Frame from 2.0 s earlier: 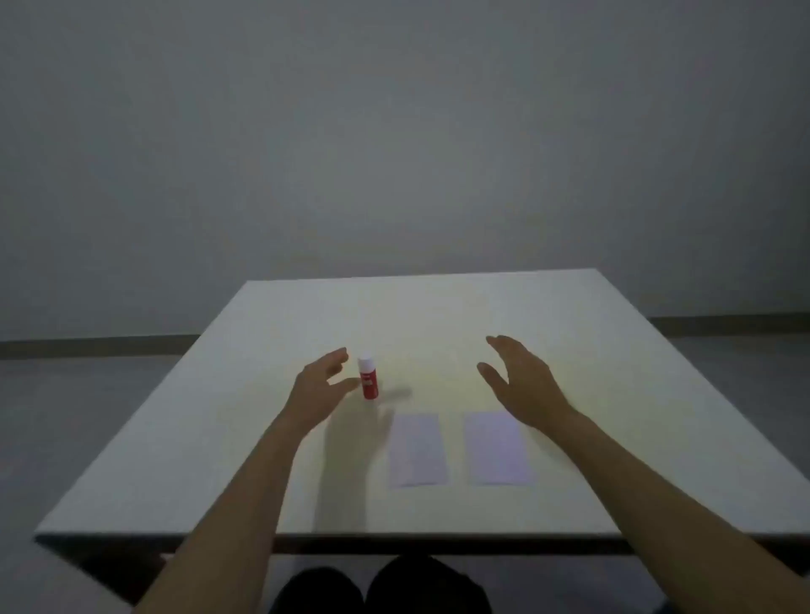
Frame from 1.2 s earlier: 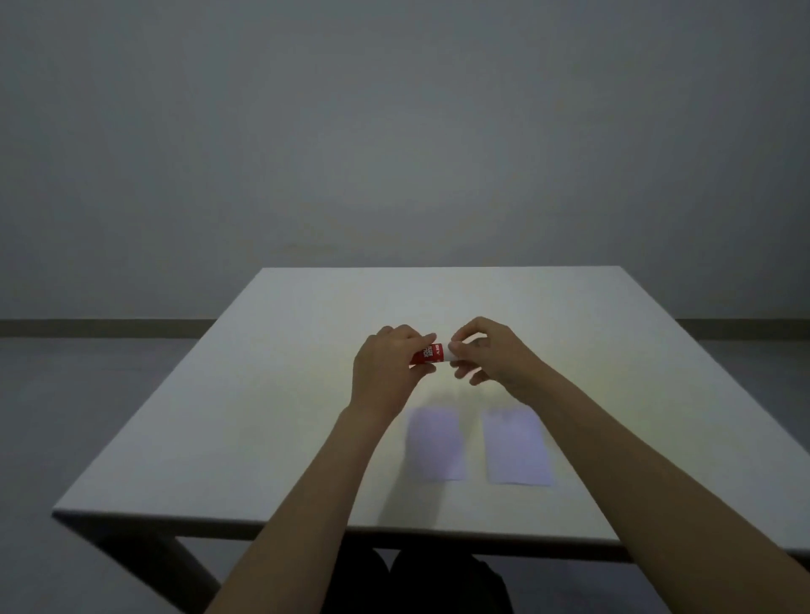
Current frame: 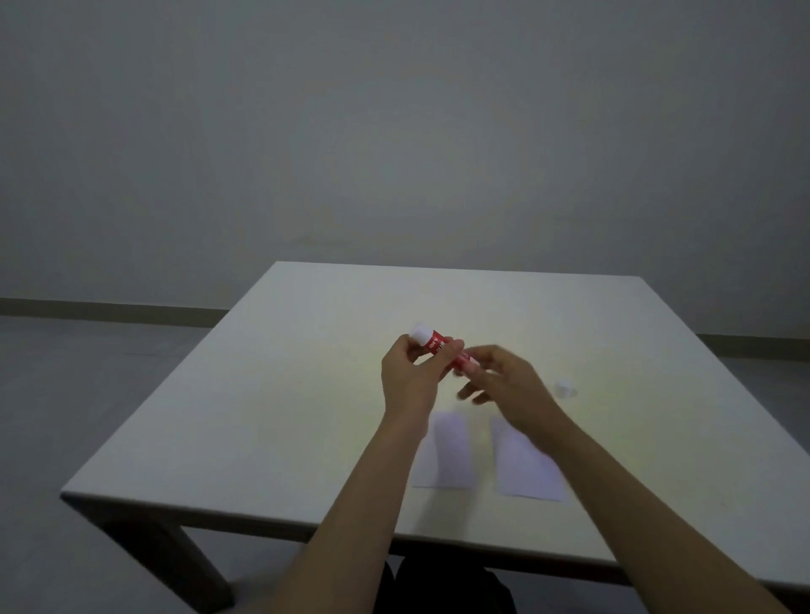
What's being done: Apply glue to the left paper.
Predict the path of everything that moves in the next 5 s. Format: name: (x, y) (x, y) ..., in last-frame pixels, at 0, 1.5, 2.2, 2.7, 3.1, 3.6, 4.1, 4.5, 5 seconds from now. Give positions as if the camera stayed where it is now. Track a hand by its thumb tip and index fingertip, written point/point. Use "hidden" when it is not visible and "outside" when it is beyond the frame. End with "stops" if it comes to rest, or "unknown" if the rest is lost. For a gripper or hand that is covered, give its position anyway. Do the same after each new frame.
red glue stick: (444, 348) (464, 354) (461, 403) (460, 417) (460, 447) (482, 457) (494, 432) (466, 427) (483, 424)
left hand: (457, 345)/(445, 341) (475, 346)/(467, 343) (423, 463)/(422, 401) (422, 465)/(421, 402) (421, 465)/(420, 402) (421, 468)/(420, 402) stops
right hand: (464, 365)/(462, 360) (489, 340)/(465, 379) (468, 400)/(460, 384) (464, 410)/(450, 402) (465, 442)/(448, 434) (489, 452)/(468, 444) (502, 425)/(480, 417) (473, 420)/(453, 413) (492, 414)/(472, 411)

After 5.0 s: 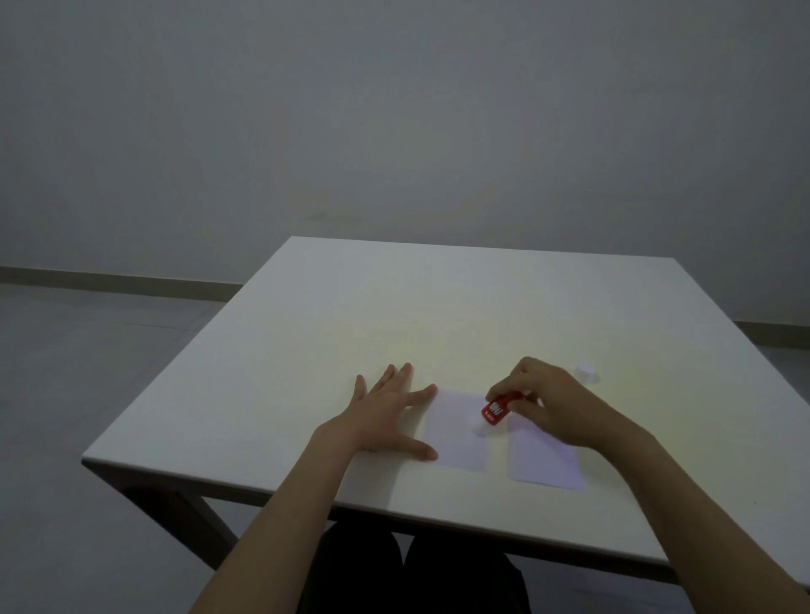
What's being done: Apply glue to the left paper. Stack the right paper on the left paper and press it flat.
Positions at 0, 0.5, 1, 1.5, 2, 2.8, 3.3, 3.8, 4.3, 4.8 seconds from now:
red glue stick: (499, 408) (484, 381) (491, 382) (449, 377) (397, 321) (400, 338) stops
pale purple paper sheet: (457, 430) (457, 430) (457, 430) (457, 430) (457, 430) (451, 397) (505, 353) (529, 380) (551, 428) (553, 437)
left hand: (436, 455)/(432, 382) (436, 455)/(431, 381) (436, 454)/(433, 382) (437, 398)/(439, 357) (400, 324)/(405, 325) (411, 352)/(393, 325) (466, 376)/(479, 386) (483, 376)/(491, 380) (507, 410)/(508, 418) (509, 418)/(508, 428)
right hand: (508, 398)/(487, 395) (495, 377)/(477, 367) (501, 377)/(485, 366) (458, 384)/(439, 371) (416, 441)/(421, 408) (452, 423)/(460, 429) (563, 358)/(553, 363) (582, 370)/(566, 379) (567, 433)/(579, 450) (569, 447)/(582, 459)

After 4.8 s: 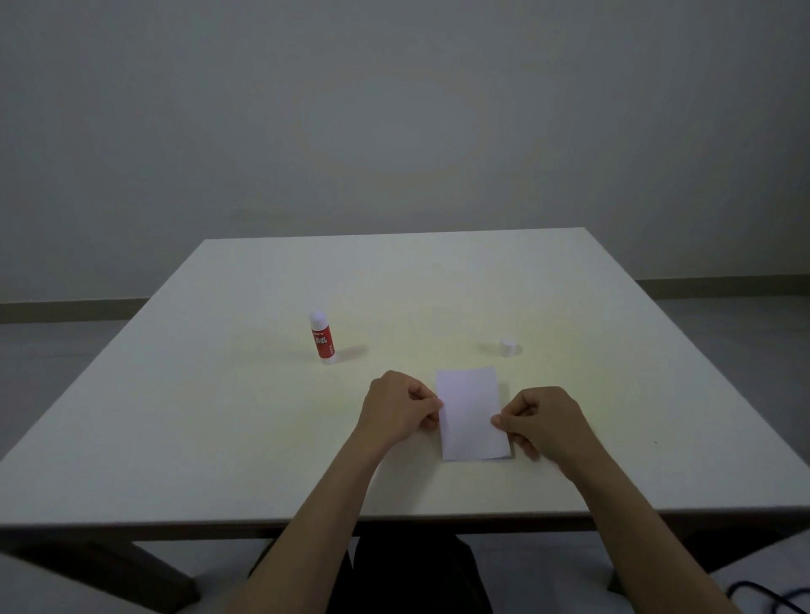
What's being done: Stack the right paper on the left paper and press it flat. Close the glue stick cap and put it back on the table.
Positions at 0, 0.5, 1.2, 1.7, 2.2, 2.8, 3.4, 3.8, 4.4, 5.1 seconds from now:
red glue stick: (323, 338) (323, 338) (323, 338) (323, 338) (323, 338) (323, 338) (323, 338) (323, 338) (322, 334) (391, 346)
pale purple paper sheet: (472, 414) (472, 418) (472, 421) (398, 418) stops
left hand: (437, 401)/(437, 411) (434, 407)/(434, 417) (456, 445)/(450, 383) (401, 447)/(394, 376) (402, 448)/(395, 374) (399, 448)/(395, 376) (399, 452)/(395, 377) (401, 442)/(395, 371) (330, 333)/(330, 331) (398, 333)/(403, 324)
right hand: (495, 420)/(507, 429) (495, 426)/(509, 434) (484, 423)/(511, 414) (409, 427)/(414, 373) (400, 420)/(411, 362) (378, 477)/(390, 397) (388, 485)/(384, 411) (416, 424)/(414, 367) (469, 387)/(465, 389) (393, 367)/(372, 371)

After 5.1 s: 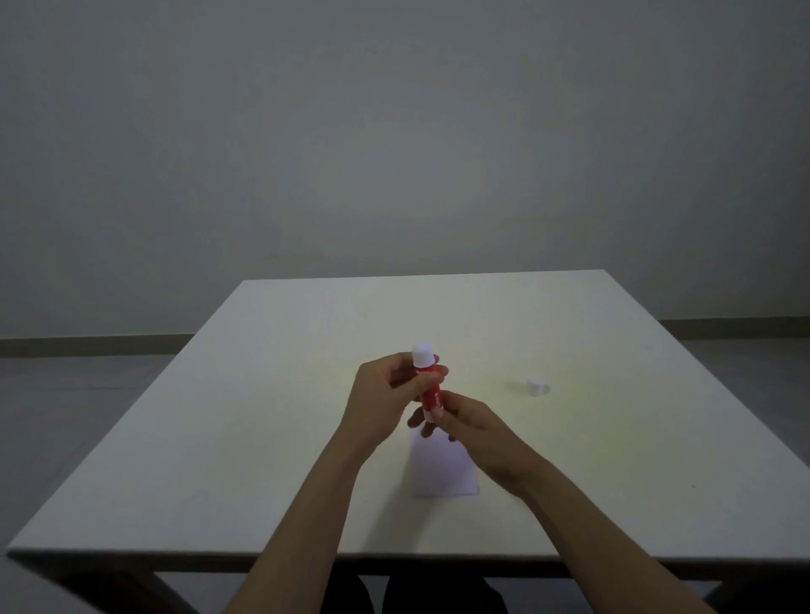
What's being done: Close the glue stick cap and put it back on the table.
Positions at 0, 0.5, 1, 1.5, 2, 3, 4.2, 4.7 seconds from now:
red glue stick: (428, 382) (431, 384) (430, 386) (434, 379) (382, 387) (408, 410) (376, 379) (377, 385)
white glue stick cap: (537, 386) (537, 386) (537, 386) (537, 386) (507, 390) (432, 400) (374, 365) (375, 367)
left hand: (435, 370)/(440, 361) (439, 373)/(437, 363) (437, 372)/(432, 361) (438, 361)/(429, 358) (402, 379)/(401, 363) (430, 413)/(427, 389) (394, 380)/(372, 381) (415, 395)/(353, 352)
right hand: (429, 403)/(409, 406) (441, 391)/(417, 402) (424, 407)/(432, 400) (436, 410)/(454, 401) (528, 393)/(523, 363) (425, 381)/(435, 400) (458, 440)/(463, 457) (457, 442)/(451, 440)

